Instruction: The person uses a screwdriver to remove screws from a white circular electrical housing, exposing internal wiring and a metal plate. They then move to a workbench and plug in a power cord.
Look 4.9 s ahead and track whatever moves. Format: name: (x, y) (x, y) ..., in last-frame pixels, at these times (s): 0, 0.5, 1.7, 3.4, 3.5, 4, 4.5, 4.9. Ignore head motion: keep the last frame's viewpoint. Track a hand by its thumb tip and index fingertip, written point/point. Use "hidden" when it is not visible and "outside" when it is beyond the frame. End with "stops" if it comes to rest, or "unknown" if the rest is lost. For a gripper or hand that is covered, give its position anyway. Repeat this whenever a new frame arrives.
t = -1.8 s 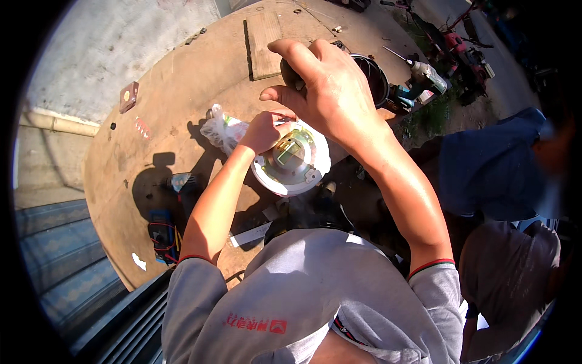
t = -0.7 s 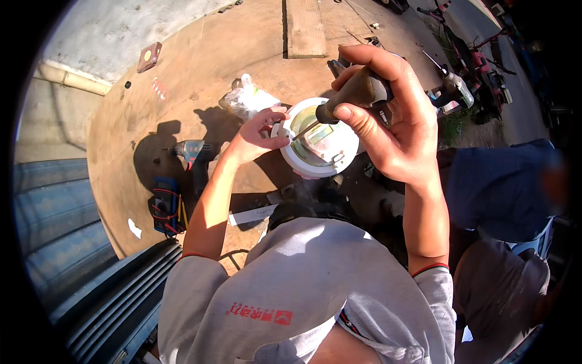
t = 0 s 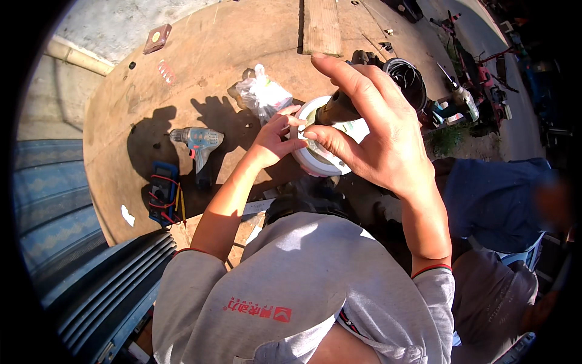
white round electric cooker pot: (326, 141) (326, 140) (320, 170) (330, 138) stops
long screwdriver with yellow-black handle: (335, 109) (330, 106) hidden (328, 120) (327, 108) (323, 107) (315, 122) (320, 122)
left hand: (305, 144)/(305, 122) (306, 145)/(306, 123) (360, 126)/(352, 76) (313, 153)/(310, 125) (314, 144)/(311, 127) (320, 139)/(315, 127) stops
right hand: (321, 128)/(324, 68) (323, 127)/(317, 71) (297, 139)/(326, 89) (340, 122)/(349, 104) (340, 112)/(350, 95) (333, 108)/(340, 84) (337, 117)/(341, 86) (351, 125)/(341, 95)

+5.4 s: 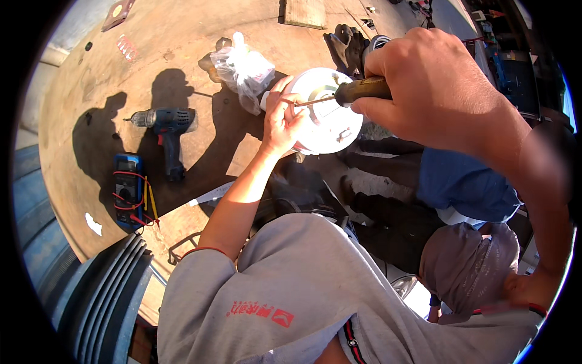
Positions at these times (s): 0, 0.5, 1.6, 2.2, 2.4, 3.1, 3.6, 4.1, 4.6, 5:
white round electric cooker pot: (322, 111) (326, 115) (325, 104) (319, 103) (320, 104) (322, 103) (324, 103) (319, 101) (305, 113) (317, 115)
long screwdriver with yellow-black handle: (350, 93) (349, 85) (423, 138) (428, 133) (427, 132) (421, 138) (435, 133) (439, 135) (408, 144) (380, 143)
left hand: (305, 113)/(301, 99) (302, 113)/(298, 99) (346, 148)/(349, 140) (344, 147)/(348, 138) (345, 146)/(348, 139) (346, 146)/(348, 138) (346, 144)/(347, 136) (343, 144)/(345, 134) (256, 101)/(261, 111) (262, 110)/(266, 100)
right hand: (369, 104)/(382, 79) (397, 103)/(409, 89) (435, 155)/(430, 138) (439, 171)/(432, 142) (435, 150)/(437, 127) (432, 153)/(435, 131) (444, 165)/(439, 132) (446, 157)/(447, 124) (387, 108)/(379, 104) (356, 127)/(345, 93)

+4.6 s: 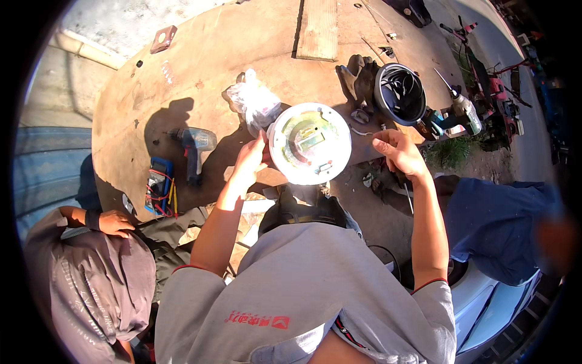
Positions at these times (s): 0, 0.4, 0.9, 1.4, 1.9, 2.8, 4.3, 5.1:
white round electric cooker pot: (309, 144) (310, 147) (309, 147) (299, 122) (264, 197) (273, 236) (265, 324) (202, 339)
long screwdriver with yellow-black handle: (403, 182) (374, 179) (364, 169) (356, 145) (394, 104) (303, 108) (303, 108) hidden
black power cord: (401, 94) (401, 94) (401, 94) (401, 94) (401, 94) (394, 88) (268, 252) (177, 306)
left hand: (262, 131)/(271, 139) (259, 139)/(269, 131) (231, 152)/(251, 136) (282, 152)/(277, 154) (258, 239)/(255, 227) (275, 274)/(271, 269) (287, 334)/(288, 331) (216, 345)/(216, 344)
right hand: (380, 142)/(380, 137) (344, 160)/(343, 126) (350, 179)/(350, 124) (336, 151)/(332, 124) (419, 104)/(417, 97) (394, 87)/(403, 87) (262, 255)/(261, 244) (177, 306)/(176, 299)

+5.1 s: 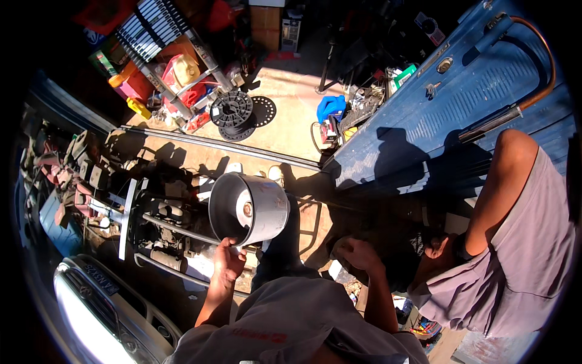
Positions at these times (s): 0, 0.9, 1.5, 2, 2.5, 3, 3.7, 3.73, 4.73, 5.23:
white round electric cooker pot: (248, 209) (232, 19) outside outside outside outside (339, 11) stops
black power cord: (344, 255) (346, 101) (348, 104) (298, 90) hidden hidden (390, 47) (393, 48) (405, 53) (407, 57)
left hand: (233, 235)/(235, 237) (220, 30)/(223, 29) outside outside outside outside (333, 1)/(333, 3) stops
right hand: (340, 248)/(344, 242) (342, 90)/(345, 96) (348, 86)/(348, 88) (314, 77)/(311, 79) (277, 41)/(272, 43) (308, 9)/(304, 9) (386, 41)/(385, 42) (390, 42)/(388, 44) (402, 46)/(403, 51) (403, 50)/(404, 55)

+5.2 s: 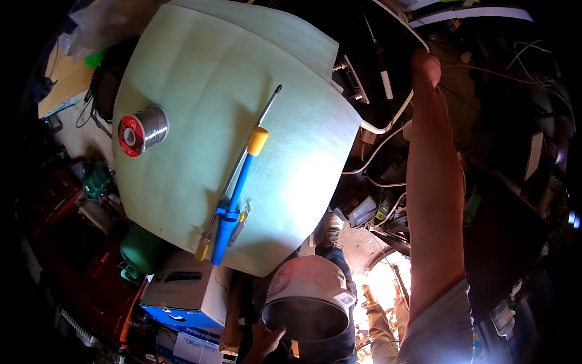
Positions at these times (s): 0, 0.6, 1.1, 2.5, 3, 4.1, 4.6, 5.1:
white round electric cooker pot: (307, 298) (308, 296) (312, 297) (313, 297) (308, 295) outside outside outside
black power cord: (427, 55) (430, 56) hidden hidden (466, 132) hidden hidden hidden
left hand: (282, 327)/(279, 315) (285, 325)/(281, 312) (290, 328)/(283, 315) (294, 330)/(288, 317) (290, 328)/(281, 313) outside unknown
right hand: (416, 51)/(425, 63) (419, 46)/(426, 60) (403, 73)/(414, 64) (386, 109)/(403, 92) (455, 119)/(460, 115) unknown

